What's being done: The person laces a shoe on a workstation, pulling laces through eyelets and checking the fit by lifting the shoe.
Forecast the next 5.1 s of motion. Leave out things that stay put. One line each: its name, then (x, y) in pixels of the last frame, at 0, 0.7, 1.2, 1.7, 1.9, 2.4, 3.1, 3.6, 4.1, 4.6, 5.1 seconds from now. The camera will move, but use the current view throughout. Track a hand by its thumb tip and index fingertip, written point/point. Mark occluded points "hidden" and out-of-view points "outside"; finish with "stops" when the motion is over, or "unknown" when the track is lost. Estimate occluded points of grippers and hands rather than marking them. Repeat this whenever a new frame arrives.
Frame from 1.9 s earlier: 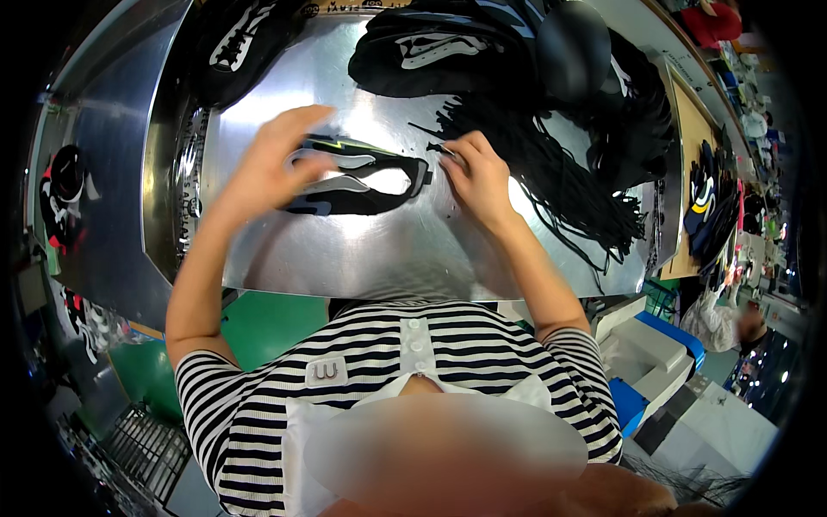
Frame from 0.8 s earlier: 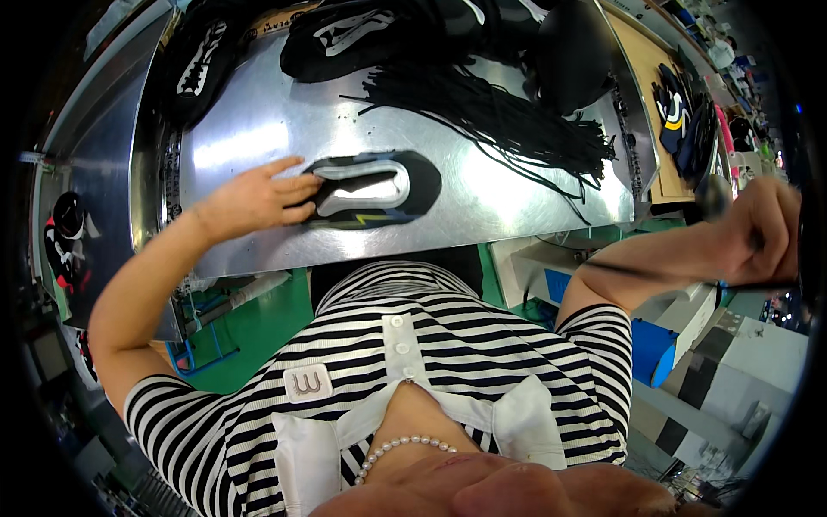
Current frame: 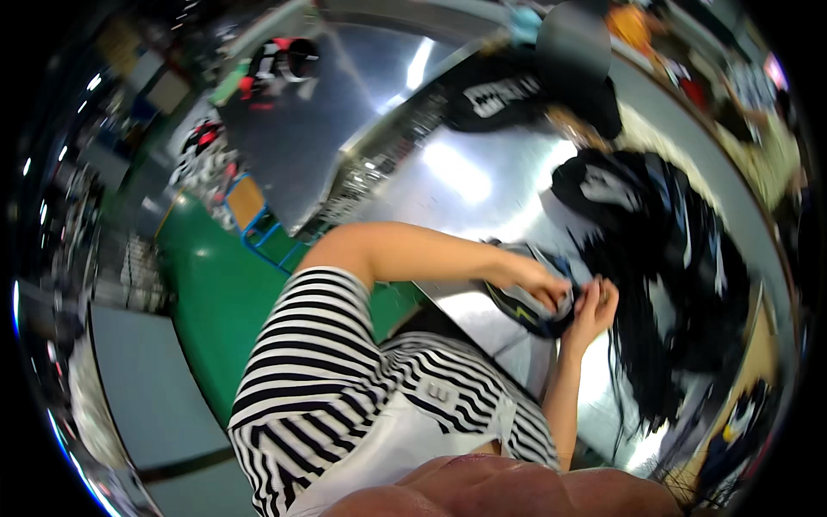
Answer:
black and blue shoe upper: (531, 292) (543, 272) (541, 278) (529, 281) (522, 290) (536, 284) (552, 263) (535, 286) (540, 283) stops
black shoelace: (549, 330) (539, 330) (539, 331) (533, 342) (528, 343) (518, 333) (543, 308) (541, 323) (595, 299) (576, 288) (565, 282)
small lacing awl: hidden (570, 316) (564, 314) (580, 318) (585, 320) (598, 324) (547, 327) (587, 342) (595, 316) (589, 308) (557, 321)
left hand: (570, 285)/(556, 306) (553, 289)/(558, 294) (555, 295)/(555, 300) (545, 303)/(555, 293) (539, 315)/(548, 308) (537, 281)/(535, 286) (549, 278)/(560, 266) (530, 298)/(541, 286) (543, 296)/(545, 290) (553, 305)/(548, 294) (549, 300)/(543, 290)
right hand: (594, 284)/(597, 279) (554, 304)/(569, 300) (556, 315)/(561, 312) (557, 312)/(555, 313) (548, 309)/(557, 307) (569, 316)/(592, 306) (524, 326)/(520, 329) (568, 329)/(569, 324) (582, 303)/(586, 297) (581, 301)/(592, 295) (556, 324)/(561, 321)

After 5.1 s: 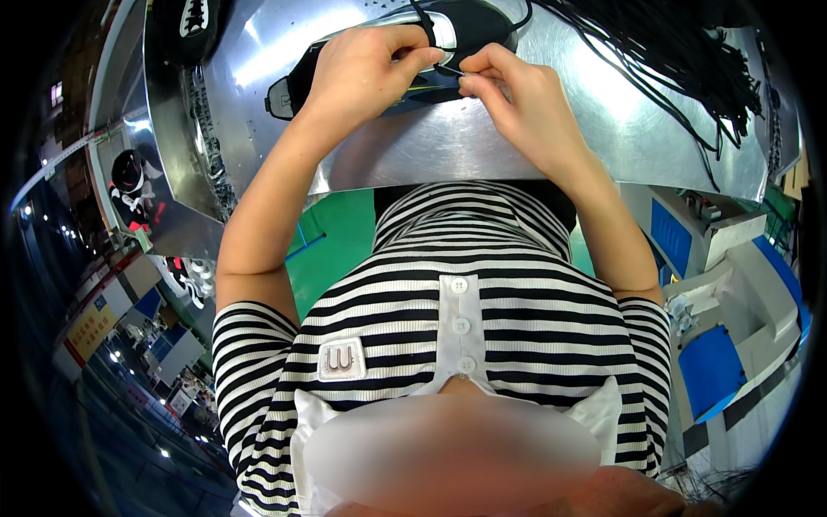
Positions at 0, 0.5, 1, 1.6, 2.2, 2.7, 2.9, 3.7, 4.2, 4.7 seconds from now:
black and blue shoe upper: (407, 58) (413, 67) (400, 72) (397, 75) (417, 85) (424, 77) (428, 60) (420, 63) (426, 73) (426, 67)
black shoelace: (426, 23) (445, 31) (467, 135) (470, 121) (471, 121) (476, 115) (392, 47) (480, 71) (483, 79) (476, 89)
small lacing awl: (465, 75) hidden hidden (523, 22) (544, 30) (553, 30) (570, 31) (535, 62) (506, 43) (495, 54)
left hand: (431, 62)/(416, 59) (434, 87)/(450, 59) (397, 113)/(415, 102) (430, 84)/(435, 94) (421, 81)/(424, 81) (401, 78)/(405, 74) (247, 59)/(245, 51) (442, 44)/(442, 33) (444, 28)/(452, 64) (452, 54)/(450, 61)
right hand: (467, 79)/(472, 69) (458, 79)/(471, 55) (511, 11)/(490, 11) (472, 41)/(505, 16) (493, 32)/(521, 31) (501, 33)/(531, 34) (524, 30)/(550, 32) (497, 55)/(497, 46) (468, 45)/(477, 25) (482, 57)/(494, 46)

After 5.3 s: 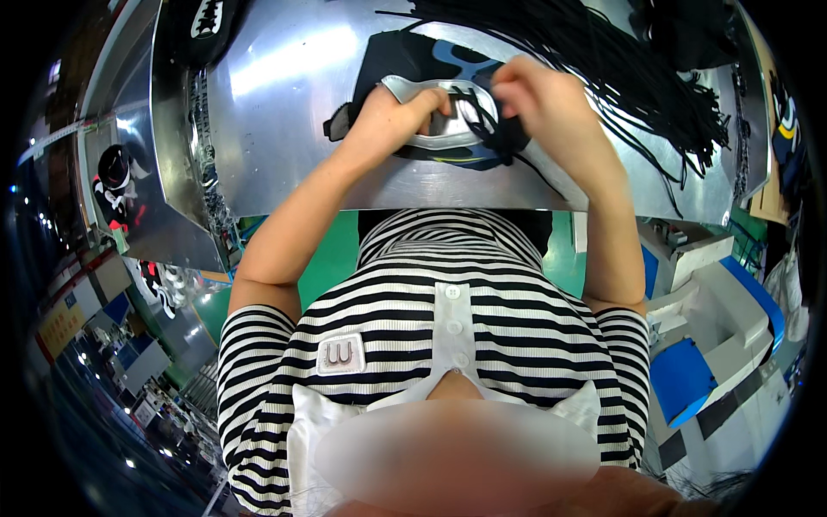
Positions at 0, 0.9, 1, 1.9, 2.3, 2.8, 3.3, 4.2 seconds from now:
black and blue shoe upper: (433, 101) (418, 87) (416, 90) (432, 83) (431, 107) (447, 126) (424, 132) (450, 129)
black shoelace: (482, 123) (465, 100) (460, 94) (467, 86) (451, 117) (479, 110) (458, 139) (459, 145)
small lacing awl: (490, 70) (487, 34) (493, 36) (472, 123) (481, 121) (552, 43) (469, 101) hidden
left hand: (443, 100)/(445, 116) (429, 132)/(425, 118) (434, 123)/(422, 113) (445, 128)/(448, 106) (432, 150)/(437, 143) (441, 164)/(444, 150) (442, 133)/(424, 84) (441, 134)/(449, 102)
right hand: (504, 80)/(507, 77) (484, 44)/(486, 30) (489, 47)/(489, 30) (463, 127)/(473, 112) (467, 128)/(467, 114) (514, 51)/(513, 22) (445, 112)/(444, 103) (461, 122)/(473, 106)

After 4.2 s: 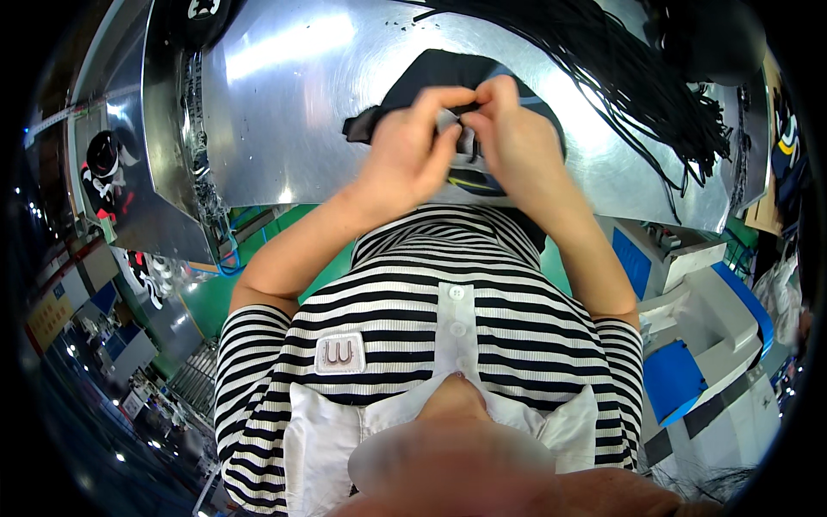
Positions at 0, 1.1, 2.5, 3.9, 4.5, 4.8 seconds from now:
black and blue shoe upper: (459, 123) (469, 93) (463, 74) (461, 81) (460, 102) (460, 103)
black shoelace: (468, 140) (498, 98) (465, 92) (496, 82) (490, 114) (485, 118)
small lacing awl: hidden (555, 102) hidden (524, 126) (597, 134) (496, 107)
left hand: (449, 128)/(459, 95) (422, 112)/(417, 66) (454, 95)/(449, 76) (487, 114)/(459, 99) (474, 138)/(462, 130) (468, 135)/(466, 124)
right hand: (470, 117)/(484, 101) (523, 107)/(542, 93) (470, 170)/(465, 160) (511, 129)/(518, 125) (563, 140)/(572, 119) (497, 123)/(499, 106)

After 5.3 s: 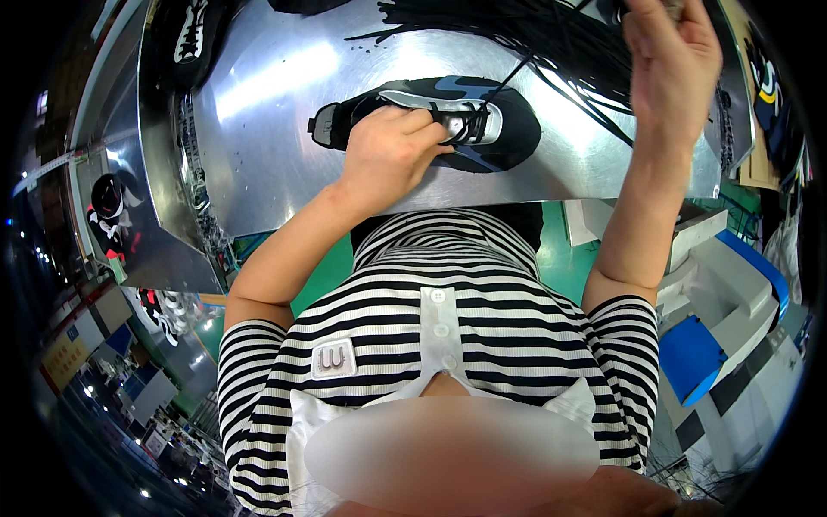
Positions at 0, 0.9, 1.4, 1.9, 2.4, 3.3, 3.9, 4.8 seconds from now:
black and blue shoe upper: (437, 123) (422, 117) (421, 114) (417, 122) (419, 123) (430, 116) (438, 108) (448, 81)
black shoelace: (494, 98) (459, 125) (450, 118) (435, 134) (444, 120) (450, 93) (451, 89) (458, 82)
small lacing awl: (672, 8) (476, 86) (480, 106) (485, 98) (489, 90) (466, 117) (467, 113) (457, 162)
left hand: (444, 151)/(438, 141) (443, 111)/(419, 85) (431, 108)/(417, 77) (423, 119)/(428, 94) (419, 115)/(406, 74) (424, 95)/(428, 79) (421, 81)/(431, 73) (421, 53)/(426, 46)
right hand: outside (451, 97)/(448, 93) (466, 113)/(472, 104) (438, 112)/(440, 77) (470, 89)/(477, 76) (453, 116)/(448, 102) (457, 108)/(453, 88) (437, 163)/(434, 147)

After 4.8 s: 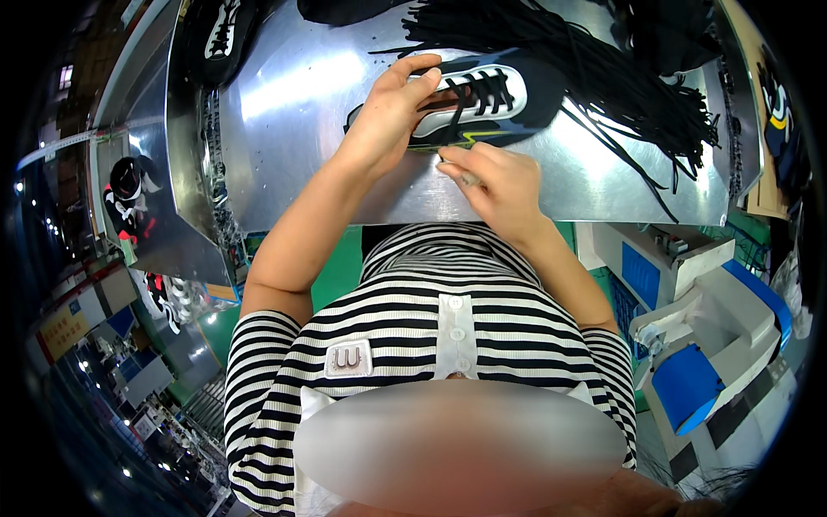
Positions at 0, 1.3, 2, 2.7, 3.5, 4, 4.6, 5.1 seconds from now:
black and blue shoe upper: (463, 100) (448, 109) (451, 104) (452, 130) (436, 121) (434, 130) (480, 101) (451, 115)
black shoelace: (472, 101) (474, 99) (474, 99) (481, 128) (448, 124) (445, 133) (468, 124) (459, 115)
small lacing awl: (467, 177) (484, 144) (476, 140) (476, 114) (475, 82) (474, 95) (546, 64) (588, 103)
left hand: (438, 72)/(444, 65) (454, 134)/(443, 113) (456, 145)/(454, 120) (449, 176)/(430, 157) (424, 101)/(420, 108) (425, 94)/(410, 112) (358, 85)/(343, 52) (361, 117)/(385, 91)
right hand: (447, 177)/(445, 161) (477, 147)/(486, 147) (476, 141)/(484, 147) (509, 85)/(511, 80) (449, 91)/(453, 81) (454, 101)/(458, 95) (514, 70)/(513, 59) (544, 78)/(567, 88)

